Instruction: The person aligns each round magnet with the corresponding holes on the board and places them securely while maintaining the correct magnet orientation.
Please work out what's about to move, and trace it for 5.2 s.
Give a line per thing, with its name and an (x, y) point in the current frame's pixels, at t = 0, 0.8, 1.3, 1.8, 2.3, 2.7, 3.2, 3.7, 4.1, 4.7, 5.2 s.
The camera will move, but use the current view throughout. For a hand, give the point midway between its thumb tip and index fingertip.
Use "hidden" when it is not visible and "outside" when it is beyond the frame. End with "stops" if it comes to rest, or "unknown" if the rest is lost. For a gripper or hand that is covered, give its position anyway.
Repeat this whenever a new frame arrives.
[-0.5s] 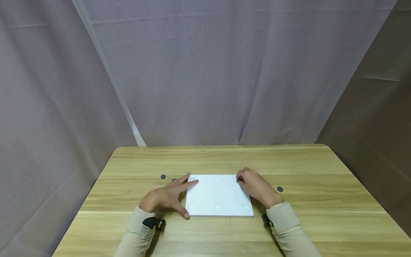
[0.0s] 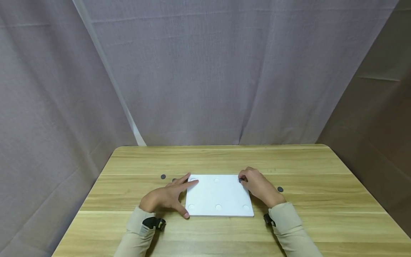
right hand: (246, 180) (246, 180) (247, 181) (263, 184) (263, 188) (264, 192) (265, 193) (266, 194) (265, 193) (262, 190) (259, 190)

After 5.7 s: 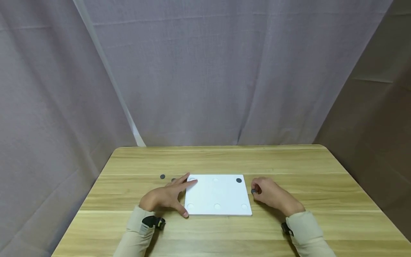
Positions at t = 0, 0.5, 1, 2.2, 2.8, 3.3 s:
dark round magnet: (254, 191) (253, 196) (251, 196) (253, 197) (250, 197) (246, 201)
right hand: (260, 193) (260, 197) (256, 197) (259, 198) (256, 199) (252, 202)

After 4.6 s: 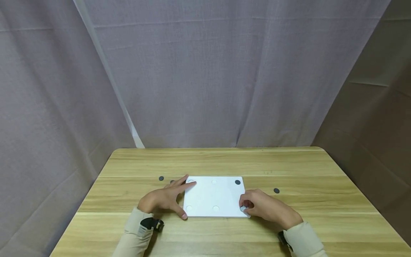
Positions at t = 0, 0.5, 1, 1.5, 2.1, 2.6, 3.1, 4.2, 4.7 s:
right hand: (249, 209) (248, 210) (247, 208) (248, 209) (247, 206) (250, 187) (253, 188) (259, 191) (269, 187)

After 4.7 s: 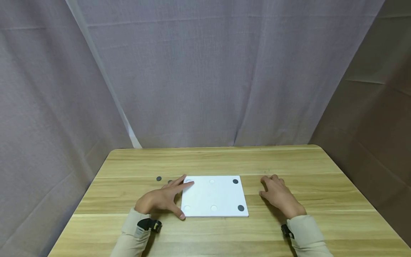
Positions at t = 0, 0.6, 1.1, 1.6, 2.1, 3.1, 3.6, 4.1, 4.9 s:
dark round magnet: hidden (272, 190) (271, 192) (271, 192) (269, 193) (266, 193) (266, 193) (263, 193) (255, 193)
right hand: (266, 186) (276, 190) (277, 192) (276, 193) (275, 193) (273, 193) (272, 194) (268, 194) (261, 194)

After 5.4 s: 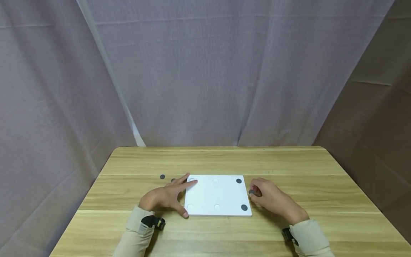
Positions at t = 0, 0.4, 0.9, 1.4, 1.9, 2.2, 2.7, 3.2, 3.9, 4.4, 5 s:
dark round magnet: (252, 192) (246, 195) (240, 203) (238, 206) (236, 207) (234, 208) (233, 207) (235, 206) (231, 207) (230, 206) (238, 205)
right hand: (257, 193) (251, 196) (244, 203) (244, 206) (241, 207) (240, 208) (238, 207) (241, 206) (236, 206) (236, 205) (243, 205)

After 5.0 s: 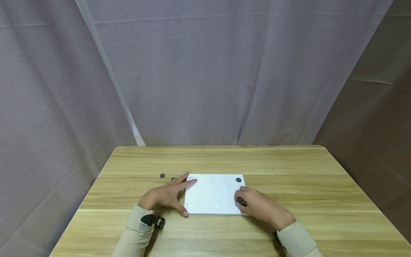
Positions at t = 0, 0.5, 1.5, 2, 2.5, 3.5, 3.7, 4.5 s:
dark round magnet: (238, 203) (236, 204) (221, 203) (218, 205) stops
right hand: (243, 204) (241, 204) (229, 204) (224, 205) (224, 204) (250, 184) stops

